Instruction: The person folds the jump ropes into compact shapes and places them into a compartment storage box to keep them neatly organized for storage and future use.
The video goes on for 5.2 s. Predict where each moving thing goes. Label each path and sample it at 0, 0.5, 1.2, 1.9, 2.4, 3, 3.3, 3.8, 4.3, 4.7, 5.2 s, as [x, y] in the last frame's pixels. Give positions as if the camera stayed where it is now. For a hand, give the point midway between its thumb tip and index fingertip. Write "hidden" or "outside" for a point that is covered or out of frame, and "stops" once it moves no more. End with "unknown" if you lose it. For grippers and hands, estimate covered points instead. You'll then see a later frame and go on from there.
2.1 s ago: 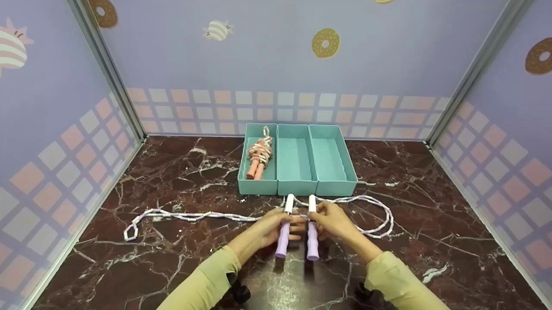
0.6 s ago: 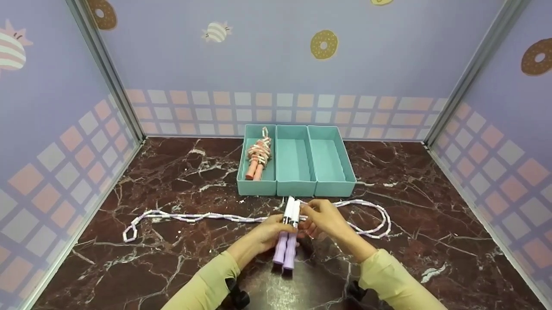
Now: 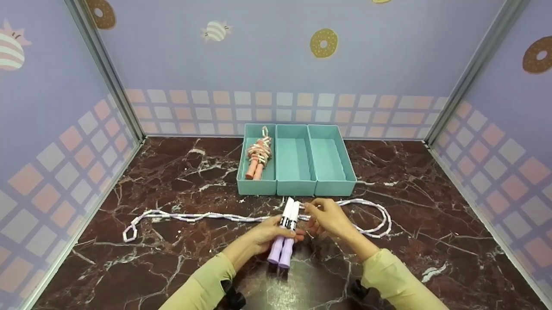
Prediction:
purple and white beaded jump rope: [287, 227] [286, 227] [287, 217] [277, 220] [274, 227] [278, 225] [276, 221] [273, 216] [275, 215] [278, 214] [275, 211]
left hand: [294, 225] [292, 226] [295, 218] [282, 222] [278, 229] [278, 230] [278, 223] [276, 217] [278, 214] [280, 215] [277, 210]
right hand: [302, 207] [305, 203] [298, 198] [314, 204] [323, 190] [330, 184] [331, 190] [321, 203] [306, 217] [299, 226] [299, 231]

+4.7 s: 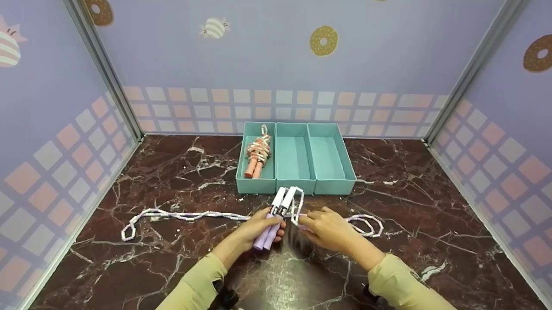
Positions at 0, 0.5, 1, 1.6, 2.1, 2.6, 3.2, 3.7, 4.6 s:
purple and white beaded jump rope: [278, 213] [274, 209] [278, 209] [284, 219] [285, 228] [295, 242] [297, 244] [296, 246] [297, 217]
left hand: [279, 214] [276, 209] [280, 210] [290, 228] [294, 227] [292, 245] [294, 246] [293, 249] [294, 215]
right hand: [298, 225] [298, 230] [295, 231] [289, 225] [288, 221] [289, 227] [292, 220] [292, 222] [304, 219]

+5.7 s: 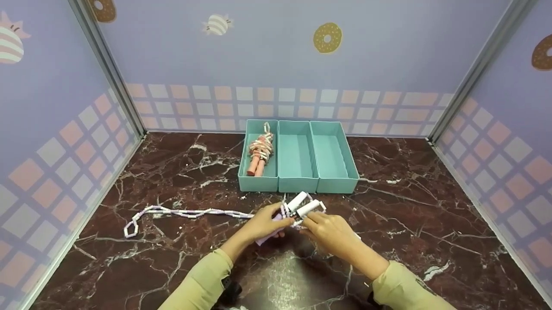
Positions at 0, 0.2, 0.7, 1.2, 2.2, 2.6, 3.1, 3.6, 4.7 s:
purple and white beaded jump rope: [292, 213] [290, 217] [293, 226] [297, 237] [302, 246] [302, 234] [299, 209] [295, 202] [296, 210]
left hand: [290, 214] [291, 221] [296, 229] [298, 243] [300, 249] [304, 240] [299, 212] [296, 200] [298, 207]
right hand: [300, 224] [299, 226] [303, 233] [301, 235] [302, 229] [304, 213] [306, 207] [301, 215] [309, 227]

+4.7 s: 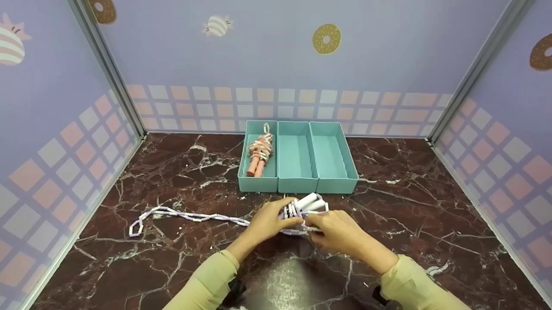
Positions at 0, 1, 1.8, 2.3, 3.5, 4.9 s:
purple and white beaded jump rope: [295, 210] [299, 227] [300, 235] [302, 241] [290, 205] [291, 207]
left hand: [298, 207] [303, 228] [300, 237] [297, 245] [296, 202] [292, 203]
right hand: [308, 227] [307, 227] [306, 229] [306, 207] [306, 206] [302, 225]

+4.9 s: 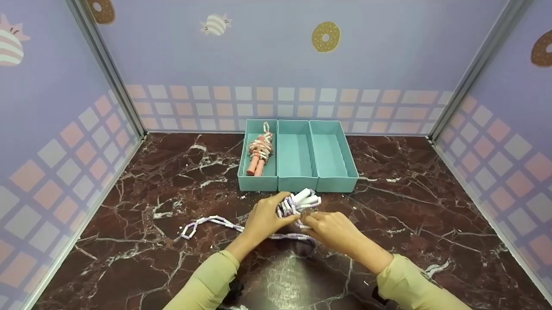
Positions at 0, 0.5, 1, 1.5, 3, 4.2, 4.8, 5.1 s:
purple and white beaded jump rope: [291, 206] [292, 212] [293, 221] [294, 228] [297, 234] [294, 216] [285, 196] [282, 192]
left hand: [292, 202] [294, 210] [295, 219] [296, 227] [297, 235] [300, 211] [289, 189] [285, 187]
right hand: [302, 224] [304, 228] [302, 222] [301, 220] [307, 214] [304, 207] [300, 209] [297, 212]

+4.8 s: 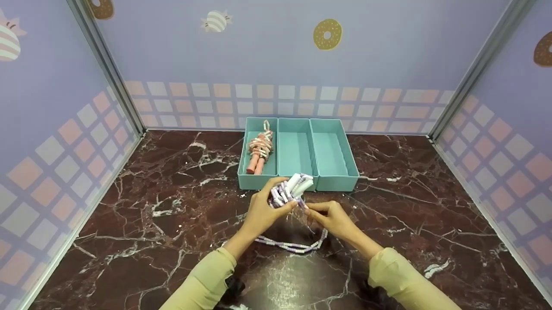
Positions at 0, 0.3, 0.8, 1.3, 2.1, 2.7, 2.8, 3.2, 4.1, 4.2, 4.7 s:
purple and white beaded jump rope: [285, 195] [283, 191] [285, 199] [286, 208] [295, 224] [297, 230] [297, 229] [296, 224] [292, 202] [291, 200] [289, 193]
left hand: [289, 188] [286, 186] [289, 193] [289, 203] [301, 223] [300, 231] [300, 229] [301, 222] [296, 197] [295, 194] [289, 185]
right hand: [300, 208] [298, 211] [304, 220] [303, 226] [299, 218] [295, 213] [295, 212] [299, 207] [306, 201] [306, 203] [300, 200]

